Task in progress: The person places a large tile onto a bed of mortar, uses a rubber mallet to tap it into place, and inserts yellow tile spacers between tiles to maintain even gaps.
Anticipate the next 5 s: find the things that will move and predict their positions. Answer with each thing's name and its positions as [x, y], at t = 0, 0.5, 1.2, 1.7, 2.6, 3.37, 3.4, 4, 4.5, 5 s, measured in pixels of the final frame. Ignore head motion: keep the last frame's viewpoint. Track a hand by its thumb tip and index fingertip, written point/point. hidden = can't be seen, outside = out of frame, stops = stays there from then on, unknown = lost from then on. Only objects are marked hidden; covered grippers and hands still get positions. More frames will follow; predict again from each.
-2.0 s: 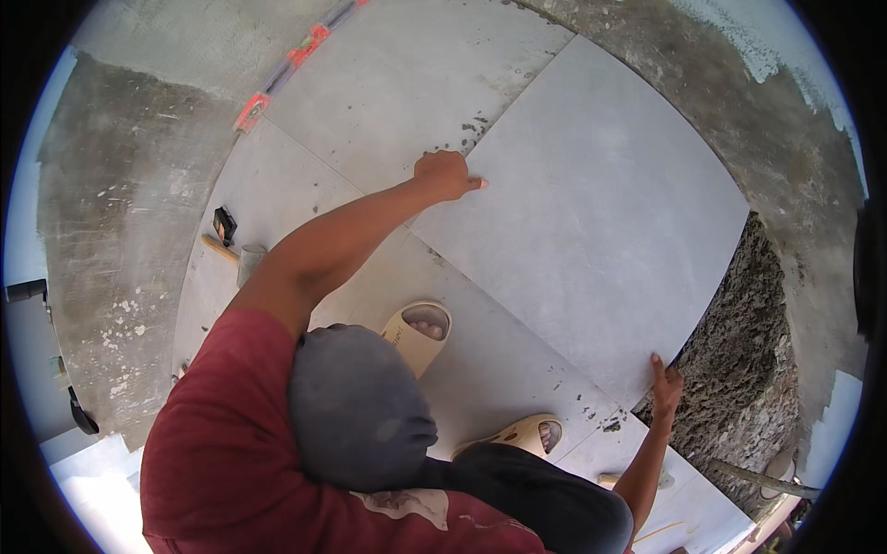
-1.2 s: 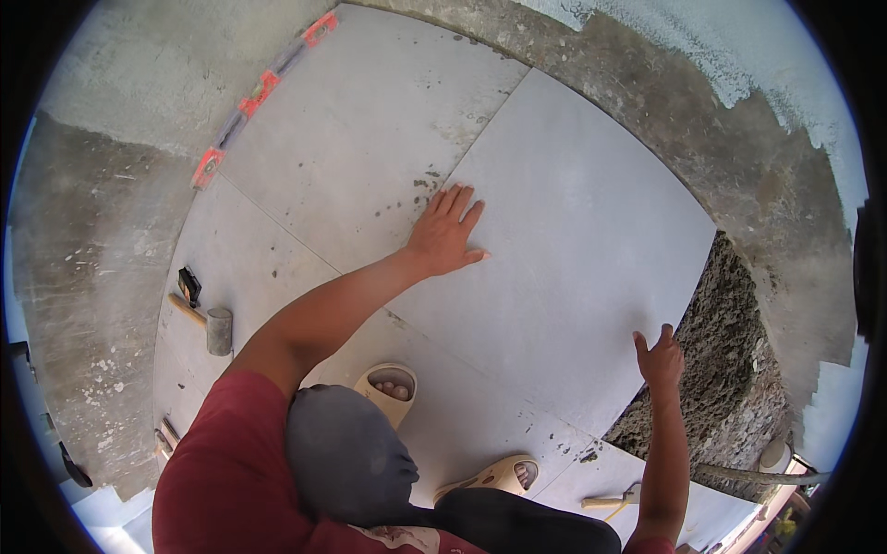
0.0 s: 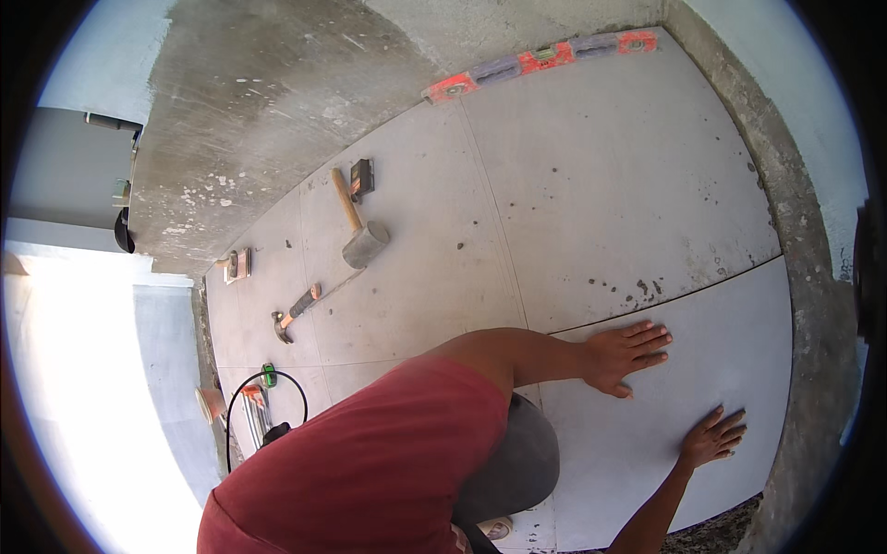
rubber mallet with wooden handle: [356, 226] [356, 226] [459, 378] outside [725, 527] outside [648, 548] outside hidden [772, 421]
left hand: [631, 395]/[666, 353] [516, 272]/[530, 239] [404, 245]/[398, 213] [653, 550]/[684, 488] [618, 458]/[682, 428] [618, 452]/[682, 428] [619, 453]/[683, 429] [625, 442]/[688, 418] [633, 383]/[697, 357] [627, 386]/[692, 355]
right hand: [720, 409]/[745, 413] [602, 506]/[627, 497] outside [554, 530]/[592, 531] [696, 513]/[686, 513] outside/[599, 552] [598, 551]/[590, 551] outside outside [726, 434]/[701, 442]

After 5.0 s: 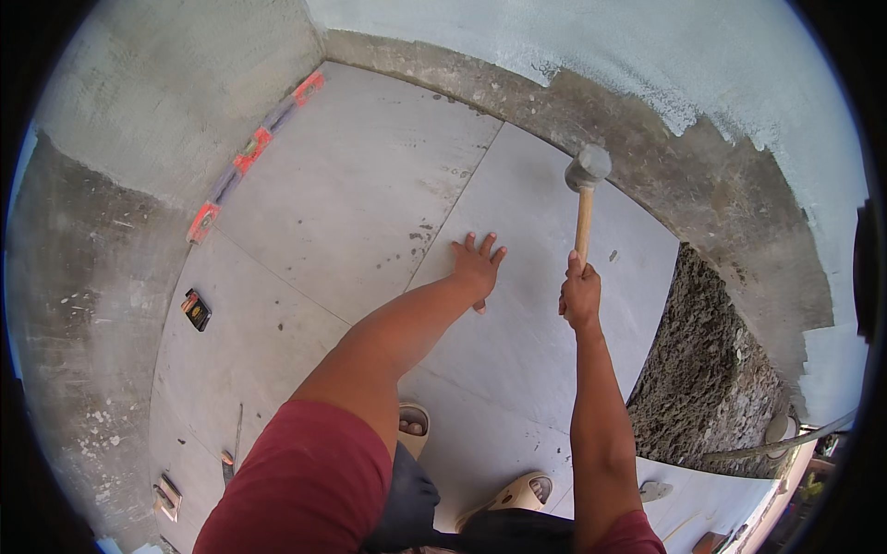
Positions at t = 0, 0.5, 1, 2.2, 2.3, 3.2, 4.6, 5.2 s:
rubber mallet with wooden handle: [586, 201] [610, 169] [638, 233] [648, 291] [646, 272] [669, 305] [694, 303] [592, 227]
left hand: [478, 310]/[499, 246] [473, 313]/[494, 249] [461, 308]/[488, 246] [517, 341]/[544, 272] [512, 341]/[540, 269] [508, 342]/[533, 273] [498, 351]/[521, 278] [498, 340]/[505, 267]
right hand: [574, 250]/[568, 276] [595, 226]/[586, 253] [603, 291]/[589, 315] [628, 353]/[623, 359] [630, 326]/[621, 347] [649, 380]/[637, 397] [657, 366]/[641, 373] [602, 275]/[599, 302]

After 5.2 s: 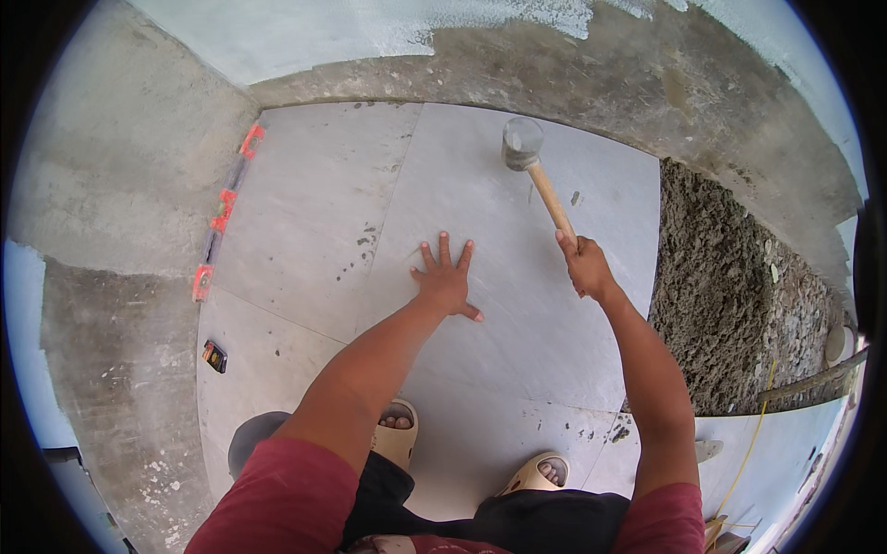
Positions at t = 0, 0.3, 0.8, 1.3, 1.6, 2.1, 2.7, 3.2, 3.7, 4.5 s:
rubber mallet with wooden handle: [536, 173] [527, 146] [501, 140] [591, 186] [571, 243] [643, 263] [660, 213] [642, 333] [595, 372] [615, 207]
left hand: [478, 320]/[467, 243] [486, 319]/[476, 242] [480, 320]/[466, 240] [463, 313]/[455, 235] [467, 310]/[456, 230] [468, 309]/[460, 234] [466, 313]/[458, 238] [446, 343]/[462, 270] [449, 353]/[466, 272] [478, 333]/[480, 252]
right hand: [563, 222]/[574, 252] [537, 213]/[549, 236] [533, 198]/[546, 234] [613, 255]/[607, 284] [592, 320]/[601, 328] [661, 342]/[636, 369] [659, 305]/[661, 322] [611, 402]/[619, 406] [594, 420]/[605, 424] [641, 363]/[633, 362]

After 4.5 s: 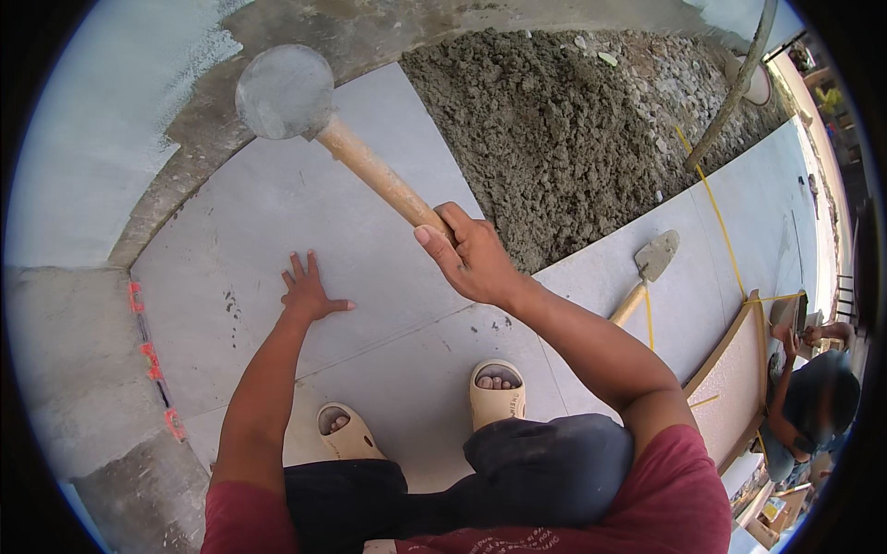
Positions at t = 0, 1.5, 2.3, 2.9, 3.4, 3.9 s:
rubber mallet with wooden handle: [337, 137] [335, 111] [346, 255] stops
steel trowel with wooden handle: [646, 278] [646, 278] [646, 278] [617, 234] [521, 258] [520, 263]
left hand: [350, 312]/[306, 252] [351, 283]/[307, 226] [336, 283]/[279, 262] [340, 288]/[281, 269] [341, 290]/[288, 269] [341, 290]/[292, 268]
right hand: [418, 232]/[434, 236] [383, 176]/[408, 193] [446, 276]/[458, 264] [618, 247]/[619, 248] [538, 265]/[554, 271] [538, 268]/[555, 272]

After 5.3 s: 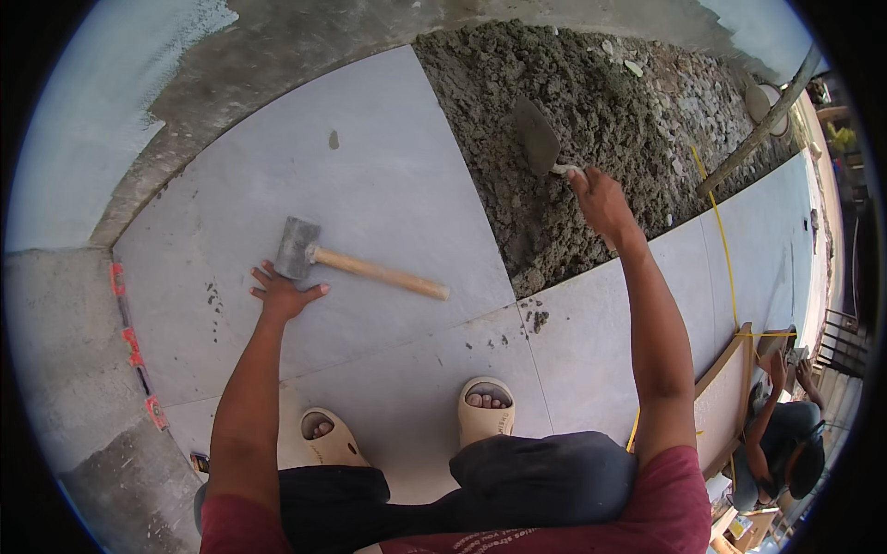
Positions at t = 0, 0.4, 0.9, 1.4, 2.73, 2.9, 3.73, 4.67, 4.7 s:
steel trowel with wooden handle: [550, 159] [467, 151] [477, 161] [513, 118] [460, 64] [526, 54] [525, 272] [583, 247] [583, 247]
left hand: [327, 291]/[281, 261] [331, 293]/[282, 262] [330, 295]/[284, 264] [331, 292]/[283, 263] [330, 302]/[275, 272] [333, 302]/[276, 268] [324, 287]/[263, 269] [361, 304]/[303, 277] [362, 304]/[304, 277]
right hand: [572, 170]/[584, 185] [495, 156]/[512, 165] [499, 171]/[518, 175] [534, 123]/[551, 140] [477, 63]/[493, 81] [541, 60]/[552, 85] [550, 281]/[564, 279] [426, 287]/[416, 261] [428, 282]/[419, 258]

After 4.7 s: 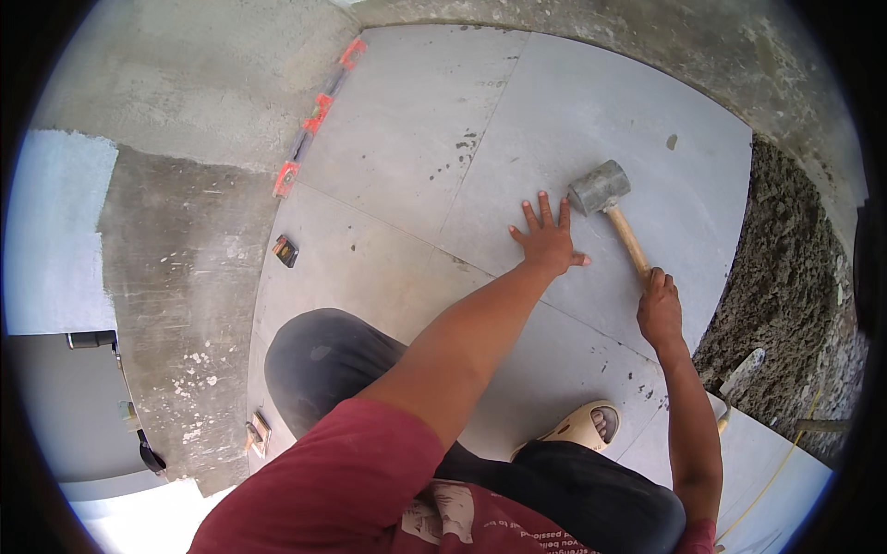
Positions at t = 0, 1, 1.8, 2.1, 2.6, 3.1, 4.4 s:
rubber mallet with wooden handle: [613, 212] [742, 160] [567, 66] [568, 64] [790, 256] [673, 349] [730, 328]
left hand: [587, 264]/[561, 200] [606, 247]/[593, 171] [596, 241]/[582, 169] [602, 242]/[592, 168] [541, 260]/[568, 187] [536, 255]/[560, 183] [554, 230]/[589, 158]
right hand: [645, 296]/[655, 274] [733, 232]/[722, 260] [593, 112]/[609, 139] [592, 121]/[612, 147] [698, 355]/[682, 361] [617, 379]/[606, 391] [655, 354]/[642, 357]

